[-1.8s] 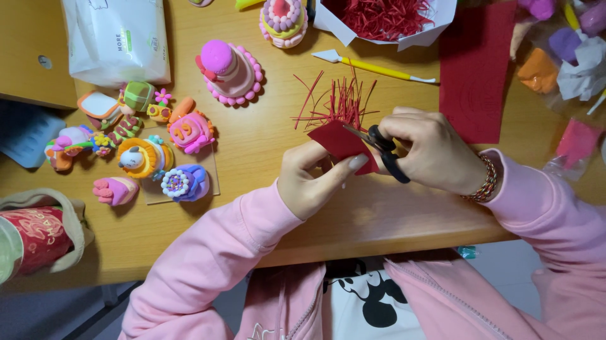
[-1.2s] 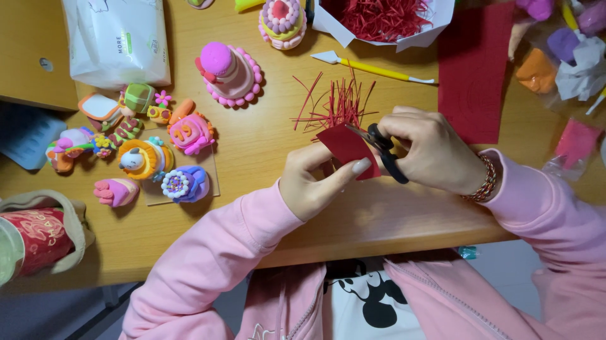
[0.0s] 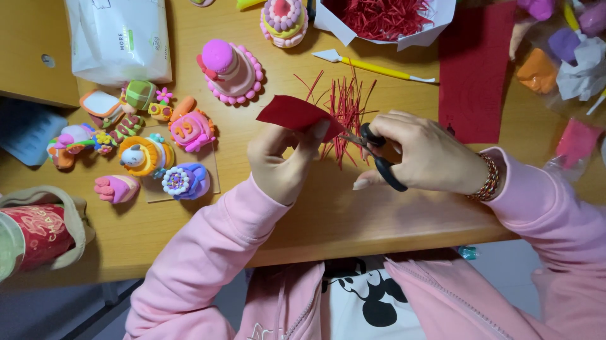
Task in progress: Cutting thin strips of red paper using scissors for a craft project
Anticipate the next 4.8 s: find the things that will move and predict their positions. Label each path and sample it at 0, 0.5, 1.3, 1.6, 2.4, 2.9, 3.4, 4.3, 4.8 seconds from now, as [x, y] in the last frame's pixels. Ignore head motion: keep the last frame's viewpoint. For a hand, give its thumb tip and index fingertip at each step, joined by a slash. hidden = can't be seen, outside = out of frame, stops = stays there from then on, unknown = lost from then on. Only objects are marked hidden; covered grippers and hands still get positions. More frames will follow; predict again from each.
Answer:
small piece of red paper: [299, 114] [306, 122] [305, 125] [317, 128] [326, 135] [334, 139] [335, 139] [347, 147] [350, 148]
left hand: [334, 124]/[330, 120] [340, 130]/[338, 125] [336, 131]/[333, 129] [343, 137]/[339, 133] [355, 141]/[352, 139] [366, 146]/[365, 137] [371, 148]/[370, 140] [377, 156]/[374, 153] [378, 158]/[376, 156]
right hand: [358, 183]/[373, 149] [357, 183]/[368, 152] [355, 173]/[384, 155] [357, 167]/[388, 153] [358, 163]/[388, 153] [356, 165]/[386, 154] [356, 163]/[390, 156] [365, 156]/[389, 150] [368, 156]/[390, 154]

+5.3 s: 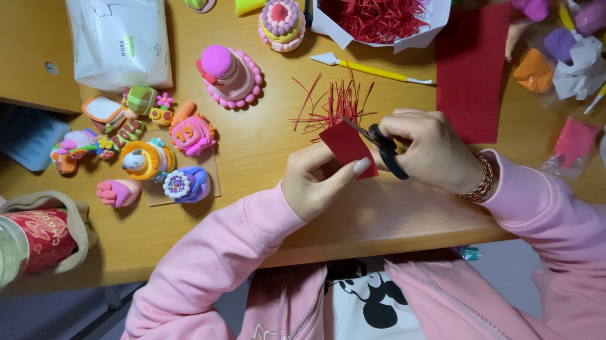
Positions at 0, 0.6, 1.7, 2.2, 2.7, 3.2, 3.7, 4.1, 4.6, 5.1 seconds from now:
black-handled scissors: [378, 143] [427, 104] [390, 105] [403, 106] [389, 121] [389, 124] [382, 134] [380, 138] stops
small piece of red paper: [347, 147] [279, 100] [354, 156] [342, 114] [355, 138] [346, 126] [309, 113] [320, 118] [325, 119] [327, 121]
left hand: [377, 161]/[372, 160] [297, 114]/[297, 112] [360, 176]/[334, 174] [333, 136]/[317, 142] [337, 131]/[331, 135] [356, 134]/[353, 137] [318, 116]/[314, 108] [331, 123]/[327, 119] [331, 123]/[329, 120] [333, 127]/[330, 124]
right hand: [366, 153]/[393, 152] [396, 134]/[397, 125] [359, 137]/[357, 110] [370, 129]/[374, 118] [367, 148]/[372, 142] [363, 142]/[371, 136] [368, 172]/[382, 142] [368, 175]/[383, 145] stops

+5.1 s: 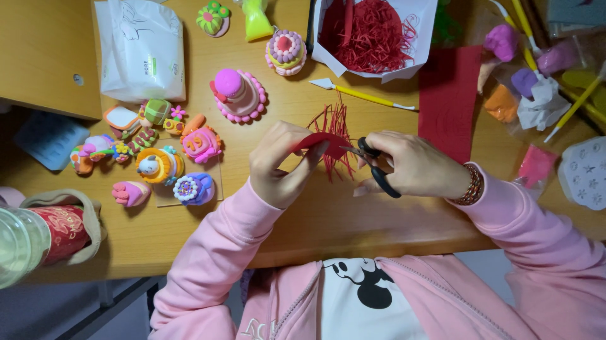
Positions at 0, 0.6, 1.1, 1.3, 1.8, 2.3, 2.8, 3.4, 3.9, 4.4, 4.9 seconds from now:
small piece of red paper: [321, 141] [319, 141] [320, 141] [326, 145] [330, 148] [330, 150] [333, 153] [339, 160] [345, 165] [349, 170] [350, 170]
left hand: [326, 146]/[324, 143] [323, 144]/[323, 141] [323, 146]/[324, 143] [331, 150]/[328, 147] [334, 153]/[334, 151] [335, 154]/[334, 153] [340, 158]/[339, 155] [348, 163]/[349, 158] [355, 169]/[356, 164] [357, 174]/[355, 173] [360, 171]/[356, 171]
right hand: [355, 191]/[375, 164] [355, 190]/[372, 166] [359, 178]/[389, 166] [359, 184]/[386, 166] [359, 176]/[388, 165] [359, 171]/[390, 165] [362, 169]/[389, 166] [358, 173]/[389, 165] [357, 174]/[384, 166] [366, 169]/[385, 167] [358, 172]/[388, 167]

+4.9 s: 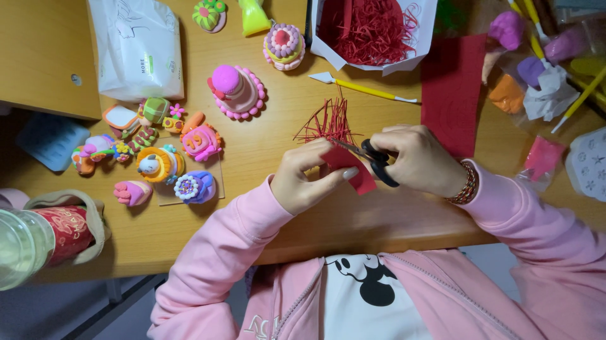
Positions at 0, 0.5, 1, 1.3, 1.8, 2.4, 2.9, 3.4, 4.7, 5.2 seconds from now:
small piece of red paper: [349, 167] [311, 133] [318, 139] [320, 140] [318, 140] [324, 144] [328, 148] [332, 152] [340, 160] [345, 163]
left hand: [360, 168]/[355, 168] [316, 139]/[313, 132] [324, 146]/[323, 142] [324, 145]/[322, 142] [323, 145]/[320, 143] [327, 151]/[326, 147] [333, 153]/[332, 151] [339, 153]/[339, 153] [348, 164]/[348, 158] [356, 167]/[356, 162]
right hand: [358, 168]/[390, 162] [361, 185]/[375, 157] [357, 188]/[377, 160] [360, 188]/[375, 159] [357, 180]/[386, 160] [360, 173]/[391, 161] [359, 176]/[383, 161] [360, 171]/[382, 162] [355, 174]/[386, 162] [362, 168]/[388, 163]

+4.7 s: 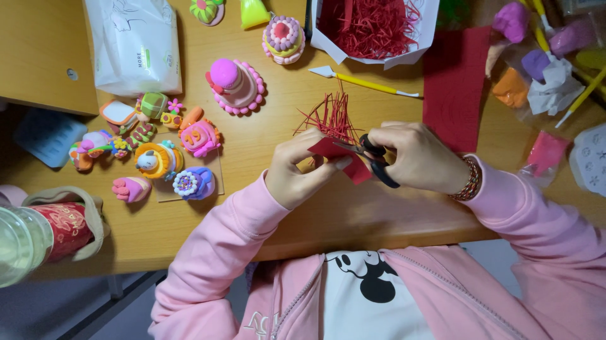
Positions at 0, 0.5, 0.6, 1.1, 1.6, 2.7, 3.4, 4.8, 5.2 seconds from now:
small piece of red paper: [341, 156] [346, 159] [346, 159] [348, 162] [348, 163] [318, 135] [318, 136] [332, 147] [331, 148]
left hand: [349, 159]/[349, 154] [357, 162]/[357, 158] [356, 162]/[356, 157] [356, 166]/[352, 168] [359, 166]/[354, 167] [325, 139]/[324, 138] [324, 140]/[322, 139] [339, 151]/[338, 150] [341, 151]/[339, 151]
right hand: [355, 170]/[387, 158] [363, 164]/[389, 159] [362, 162]/[393, 158] [358, 168]/[389, 158] [359, 162]/[388, 158] [363, 182]/[375, 156] [360, 171]/[390, 158] stops

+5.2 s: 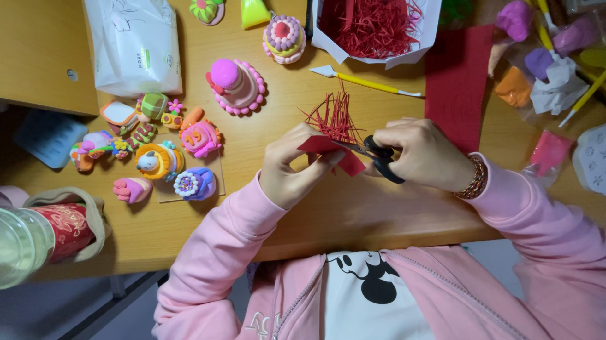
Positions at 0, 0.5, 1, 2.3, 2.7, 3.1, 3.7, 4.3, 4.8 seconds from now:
small piece of red paper: [332, 148] [342, 156] [347, 162] [351, 155] [348, 154] [346, 152] [305, 125] [320, 135] [319, 136]
left hand: [343, 152]/[340, 152] [350, 160]/[350, 154] [356, 165]/[355, 161] [364, 170]/[361, 165] [360, 165]/[358, 163] [363, 165]/[359, 163] [322, 134]/[322, 132] [335, 139]/[333, 138] [332, 140]/[329, 140]
right hand: [361, 167]/[393, 158] [367, 162]/[390, 160] [367, 166]/[385, 160] [367, 156]/[388, 157] [365, 157]/[388, 157] [360, 158]/[387, 157] [361, 175]/[373, 151] [358, 181]/[377, 157] [358, 179]/[382, 157]

